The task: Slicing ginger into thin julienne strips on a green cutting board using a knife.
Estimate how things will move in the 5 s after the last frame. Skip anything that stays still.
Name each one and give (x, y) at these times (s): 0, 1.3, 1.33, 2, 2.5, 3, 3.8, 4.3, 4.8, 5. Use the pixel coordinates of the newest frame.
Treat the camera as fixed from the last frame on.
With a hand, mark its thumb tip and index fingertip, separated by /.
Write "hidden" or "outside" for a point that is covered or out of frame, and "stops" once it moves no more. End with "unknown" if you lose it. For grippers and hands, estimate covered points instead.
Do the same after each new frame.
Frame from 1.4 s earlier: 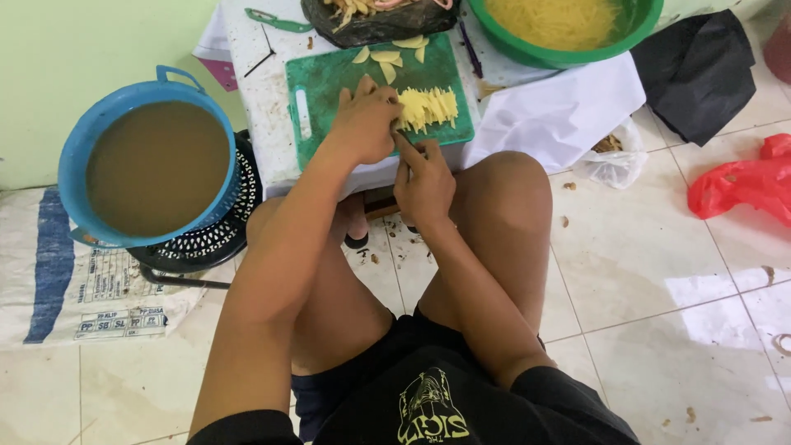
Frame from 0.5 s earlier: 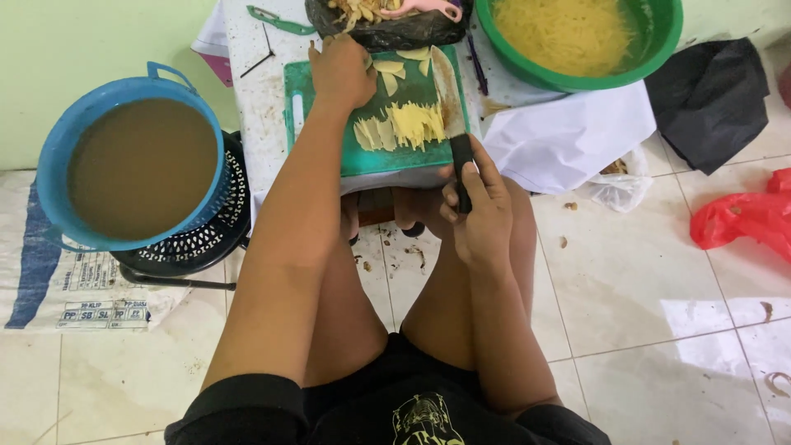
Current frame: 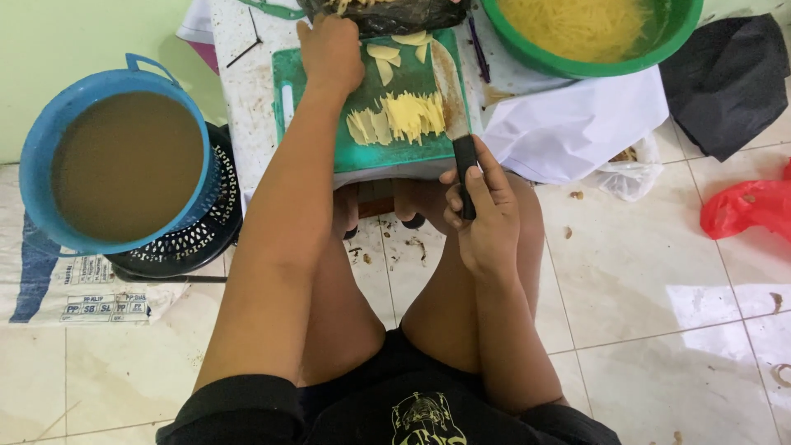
black-handled kitchen knife: (459, 129) (377, 144) (378, 142) (419, 124) (427, 126) (425, 129) (412, 140) (381, 158) (382, 148) (390, 138)
left hand: (343, 50)/(345, 46) (304, 104)/(309, 99) (303, 106)/(309, 99) (391, 112)/(399, 97) (389, 113)/(405, 88) (391, 117)/(404, 96) (405, 122)/(417, 109) (337, 85)/(344, 54) (332, 100)/(350, 59) (335, 109)/(357, 76)
right hand: (474, 174)/(473, 139) (393, 178)/(380, 149) (394, 178)/(381, 150) (429, 165)/(424, 135) (433, 169)/(430, 139) (433, 173)/(428, 142) (416, 171)/(419, 139) (395, 203)/(390, 171) (395, 186)/(384, 158) (401, 179)/(390, 148)

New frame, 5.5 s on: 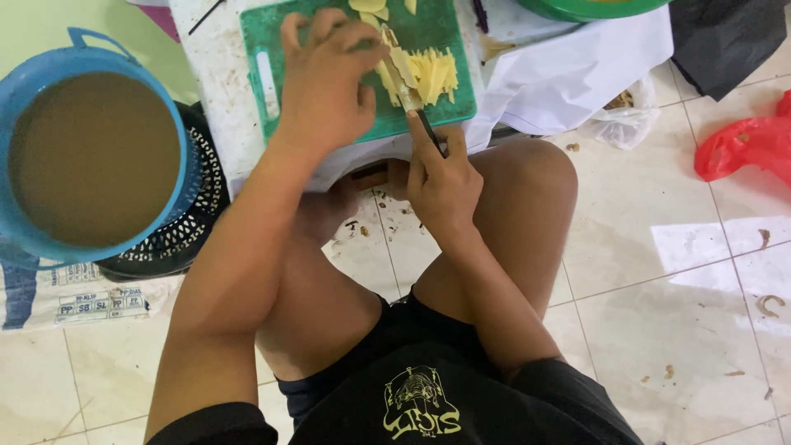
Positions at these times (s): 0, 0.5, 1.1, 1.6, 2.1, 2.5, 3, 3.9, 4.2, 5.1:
black-handled kitchen knife: (410, 99) (428, 108) (421, 102) (407, 115) (351, 124) (346, 126) (360, 120) (355, 121) stops
half-moon ginger slice: (302, 82) (302, 82) (302, 82) (300, 82) (299, 81) (315, 82) (338, 87) hidden hidden hidden
left hand: (359, 84)/(382, 53) (383, 84)/(401, 60) (389, 87)/(403, 86) (348, 64)/(377, 33) (275, 93)/(294, 76) (297, 89)/(310, 79) (318, 91)/(328, 94) (316, 90)/(325, 93) (319, 90)/(324, 93) (325, 90)/(325, 93)
right hand: (424, 147)/(413, 114) (434, 157)/(427, 121) (427, 146)/(421, 115) (409, 147)/(411, 114) (366, 165)/(363, 126) (363, 165)/(358, 128) (376, 165)/(372, 126) (369, 173)/(361, 130) stops

